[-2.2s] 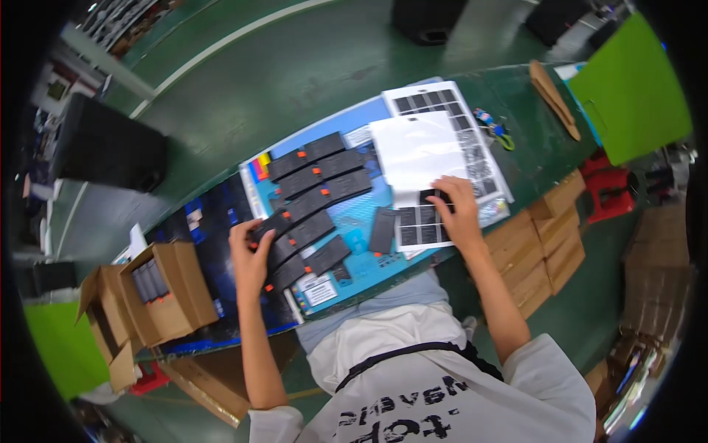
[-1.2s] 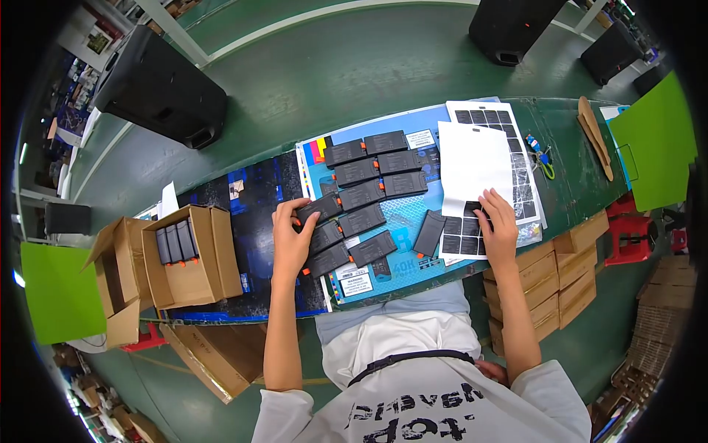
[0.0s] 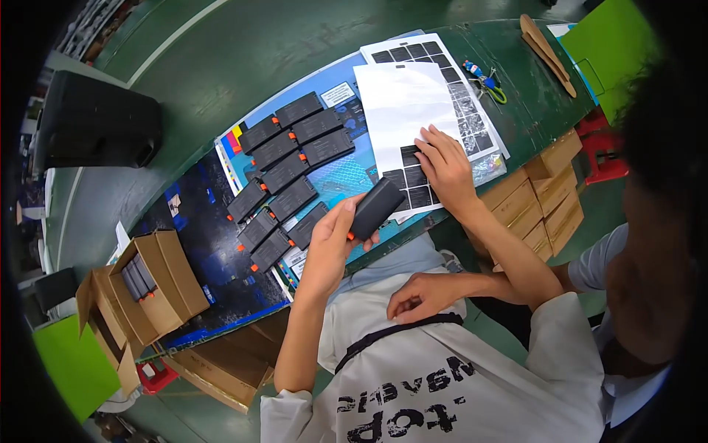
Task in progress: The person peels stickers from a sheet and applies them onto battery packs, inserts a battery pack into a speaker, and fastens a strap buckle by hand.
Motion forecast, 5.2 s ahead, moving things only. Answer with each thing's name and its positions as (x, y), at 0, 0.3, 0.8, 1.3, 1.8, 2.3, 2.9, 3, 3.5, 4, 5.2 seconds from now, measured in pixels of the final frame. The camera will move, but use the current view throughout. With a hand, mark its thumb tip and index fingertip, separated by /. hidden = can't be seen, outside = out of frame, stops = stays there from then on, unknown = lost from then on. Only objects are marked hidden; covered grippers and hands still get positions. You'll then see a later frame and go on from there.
left hand: (351, 200)/(374, 198) (366, 227)/(364, 197) (366, 223)/(363, 191) (322, 246)/(318, 230) (352, 368)/(345, 356) (327, 342)/(327, 337) (338, 348)/(335, 343) (338, 353)/(335, 350) (297, 349)/(303, 350) (315, 340)/(320, 343) (309, 308)/(312, 328)
right hand: (421, 155)/(420, 141) (422, 153)/(420, 141) (423, 156)/(421, 147) (421, 154)/(415, 144) (387, 277)/(385, 265) (372, 342)/(374, 326) (357, 288)/(354, 278) (358, 286)/(353, 277) (331, 321)/(326, 313) (351, 314)/(348, 311) (341, 324)/(343, 316)

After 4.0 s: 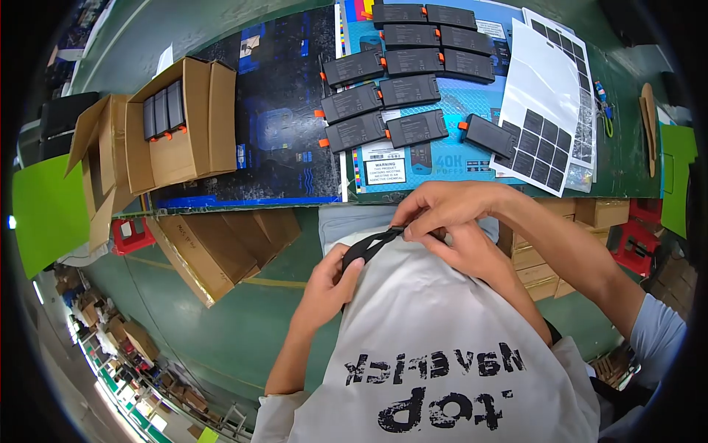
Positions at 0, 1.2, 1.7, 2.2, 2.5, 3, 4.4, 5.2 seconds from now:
black battery pack with orange tab: (353, 68) (353, 68) (353, 68) (353, 68) (353, 68) (353, 68) (347, 74) (350, 44)
left hand: (354, 258)/(356, 265) (376, 218)/(366, 242) (386, 220)/(370, 240) (403, 219)/(408, 240) (397, 237)/(398, 250) (401, 269)/(409, 247) (338, 80)/(329, 70) (341, 51)/(342, 52)
right hand: (408, 246)/(400, 241) (403, 251)/(405, 244) (410, 239)/(412, 235) (425, 256)/(425, 239) (409, 267)/(409, 243) (429, 277)/(423, 260) (442, 291)/(433, 268) (421, 290)/(407, 277)

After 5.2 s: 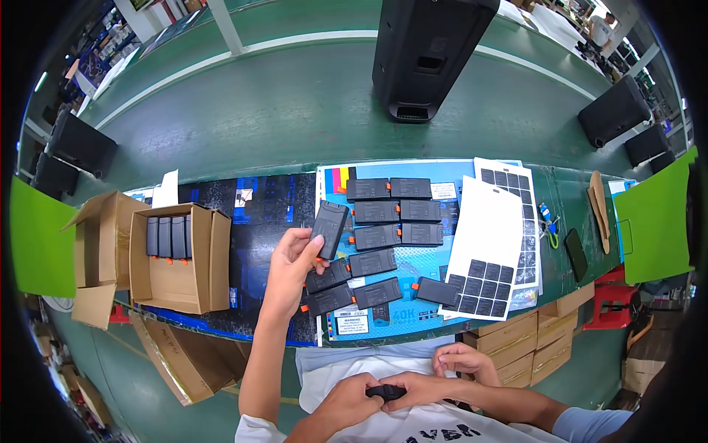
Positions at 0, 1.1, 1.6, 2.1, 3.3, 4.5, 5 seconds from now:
black battery pack with orange tab: (327, 229) (353, 259) (341, 254) (349, 255) (458, 212) (525, 234) (536, 215)
left hand: (321, 240)/(321, 237) (352, 272)/(343, 262) (347, 257)/(341, 250) (347, 266)/(341, 259) (389, 261)/(393, 246) (373, 403)/(362, 399) (388, 399)/(378, 392)
right hand: (383, 409)/(372, 400) (399, 389)/(384, 384) (401, 398)/(399, 385) (403, 395)/(404, 388) (408, 375)/(399, 352) (387, 395)/(387, 388) (392, 386)/(393, 379)

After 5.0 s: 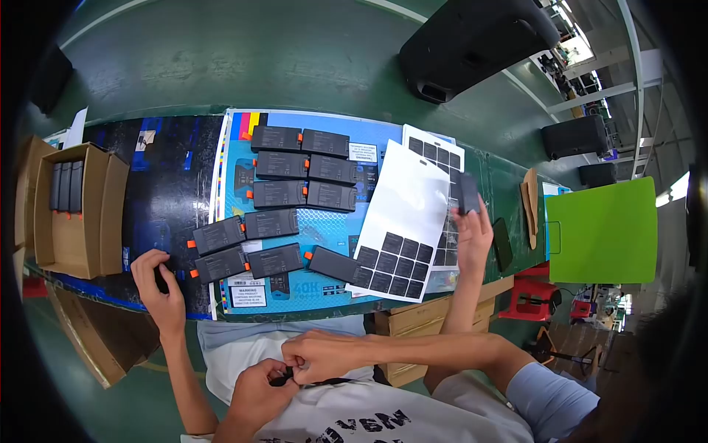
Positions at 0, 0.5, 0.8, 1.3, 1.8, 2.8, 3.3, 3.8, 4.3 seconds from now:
black battery pack with orange tab: (468, 194) (495, 147) (475, 170) (490, 170) (488, 165) (465, 185) (468, 190) (467, 195) (482, 188)
left hand: (295, 385)/(284, 375) (273, 376)/(271, 375) (260, 372)/(256, 371) (276, 371)/(269, 365) (164, 281)/(167, 279) (161, 278)/(166, 276) (154, 289)/(159, 285) (145, 307)/(146, 303) (145, 307)/(145, 301)
right hand: (297, 371)/(299, 363) (292, 380)/(289, 374) (272, 373)/(265, 371) (278, 357)/(279, 359) (263, 350)/(260, 348) (263, 388)/(268, 394) (266, 387)/(268, 393) (270, 383)/(267, 390) (275, 379)/(272, 386)

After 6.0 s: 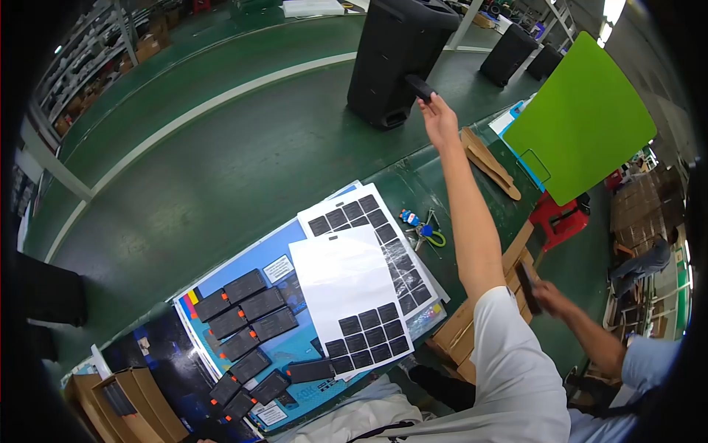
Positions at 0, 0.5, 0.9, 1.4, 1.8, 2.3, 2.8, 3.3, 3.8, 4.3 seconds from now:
left hand: outside outside/(214, 442) (216, 442)/outside (216, 442)/outside outside outside outside outside outside outside
right hand: (432, 92)/(425, 91) (436, 90)/(431, 90) (433, 81)/(431, 82) (432, 79)/(426, 79) (425, 350)/(403, 348) outside outside outside outside outside

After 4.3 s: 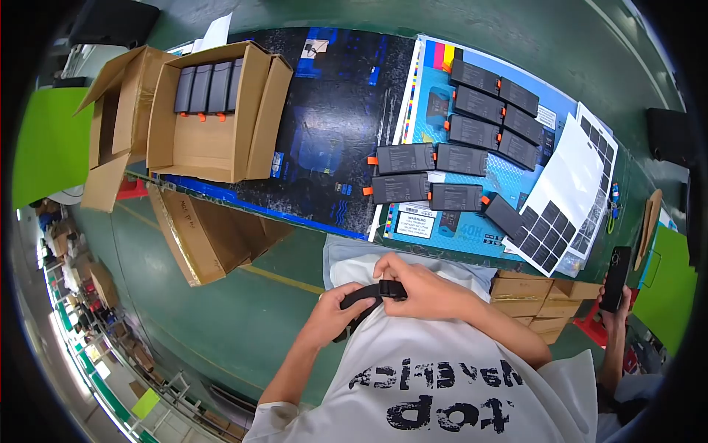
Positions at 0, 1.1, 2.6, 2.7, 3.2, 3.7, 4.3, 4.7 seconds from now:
left hand: (373, 303)/(372, 301) (396, 287)/(398, 283) (403, 280)/(403, 280) (405, 277)/(405, 278) (406, 282)/(401, 271) (406, 290)/(410, 272) (404, 303)/(403, 288) (409, 304)/(408, 288)
right hand: (388, 306)/(384, 281) (407, 289)/(402, 277) (423, 283)/(423, 271) (425, 278)/(426, 271) (421, 280)/(427, 273) (413, 286)/(420, 281) (418, 291)/(423, 281) (422, 294)/(426, 288)

